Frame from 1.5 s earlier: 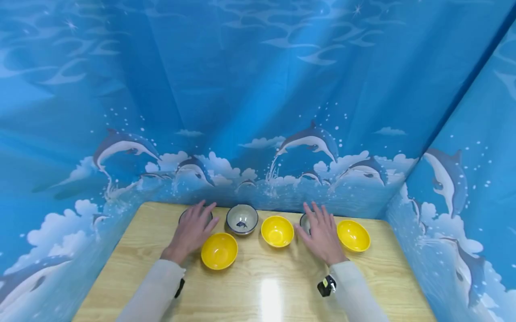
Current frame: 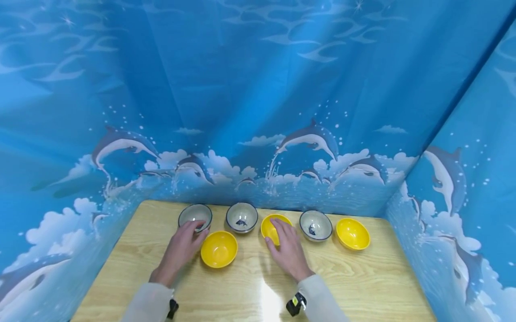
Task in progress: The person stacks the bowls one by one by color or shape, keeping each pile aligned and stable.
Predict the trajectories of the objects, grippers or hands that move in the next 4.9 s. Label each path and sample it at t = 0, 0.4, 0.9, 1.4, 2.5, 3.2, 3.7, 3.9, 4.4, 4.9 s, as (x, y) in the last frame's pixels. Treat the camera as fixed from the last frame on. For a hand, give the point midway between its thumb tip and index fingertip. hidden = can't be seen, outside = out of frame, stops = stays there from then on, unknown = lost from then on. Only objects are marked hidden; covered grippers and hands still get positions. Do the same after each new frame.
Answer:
yellow bowl: (219, 250) (219, 250) (219, 250) (219, 250) (219, 249) (219, 251) (217, 258) (215, 263) (212, 272) (208, 281)
left hand: (205, 226) (205, 230) (205, 234) (206, 237) (206, 238) (204, 241) (202, 248) (200, 252) (196, 261) (192, 269)
right hand: (268, 229) (261, 233) (252, 236) (242, 242) (235, 245) (233, 249) (231, 255) (230, 260) (227, 268) (224, 277)

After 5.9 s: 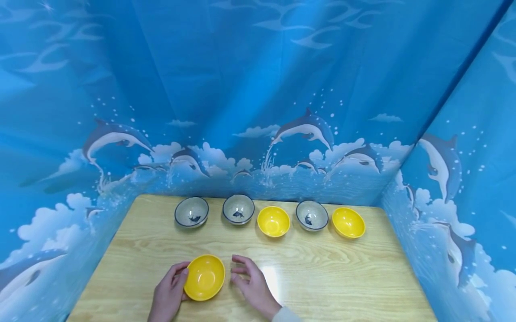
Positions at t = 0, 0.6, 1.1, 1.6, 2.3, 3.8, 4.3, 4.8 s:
yellow bowl: (273, 222) (273, 222) (273, 222) (273, 222) (273, 222) (274, 224) (270, 230) (260, 236)
right hand: (230, 265) (257, 251) (272, 245) (286, 239) (290, 228) (288, 225) (284, 230) (274, 233)

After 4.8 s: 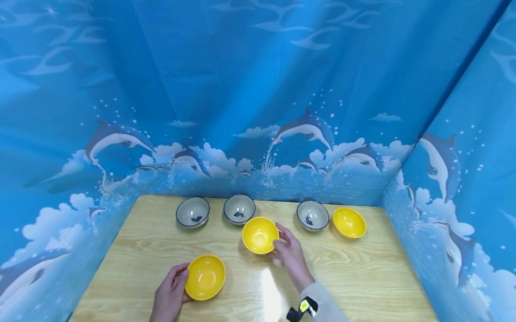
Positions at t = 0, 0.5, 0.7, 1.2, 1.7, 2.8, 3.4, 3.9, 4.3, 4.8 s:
yellow bowl: (260, 235) (248, 243) (243, 246) (231, 254) (218, 266) (209, 276) (206, 276) stops
right hand: (275, 233) (263, 238) (258, 241) (246, 246) (233, 256) (223, 266) stops

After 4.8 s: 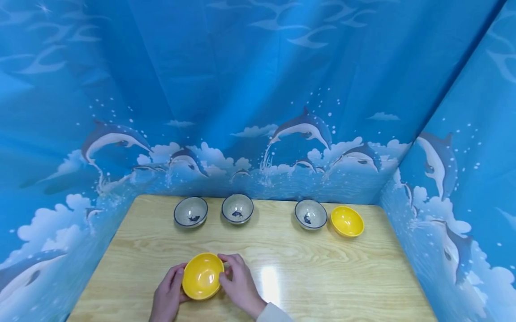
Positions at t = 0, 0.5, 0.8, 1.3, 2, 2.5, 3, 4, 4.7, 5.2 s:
right hand: (218, 267) (218, 264) (228, 258) (254, 247) (286, 236) (310, 231) (328, 224) (360, 217) (365, 222) (361, 223)

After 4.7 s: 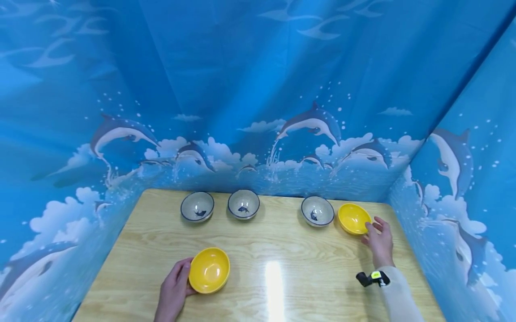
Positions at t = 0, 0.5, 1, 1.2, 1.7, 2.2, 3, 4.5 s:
yellow bowl: (355, 219) (355, 219) (355, 219) (355, 220) (358, 221) (357, 220) (336, 217) (292, 230)
right hand: (373, 220) (369, 221) (370, 224) (370, 224) (373, 225) (372, 223) (350, 217) (305, 226)

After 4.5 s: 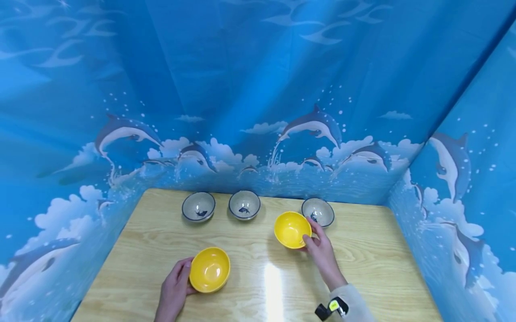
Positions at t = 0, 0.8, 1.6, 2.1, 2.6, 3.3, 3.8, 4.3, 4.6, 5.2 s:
yellow bowl: (293, 230) (269, 239) (252, 246) (238, 253) (231, 258) (217, 264) (212, 268) stops
right hand: (305, 227) (282, 233) (264, 238) (251, 243) (243, 247) (228, 251) (224, 255) stops

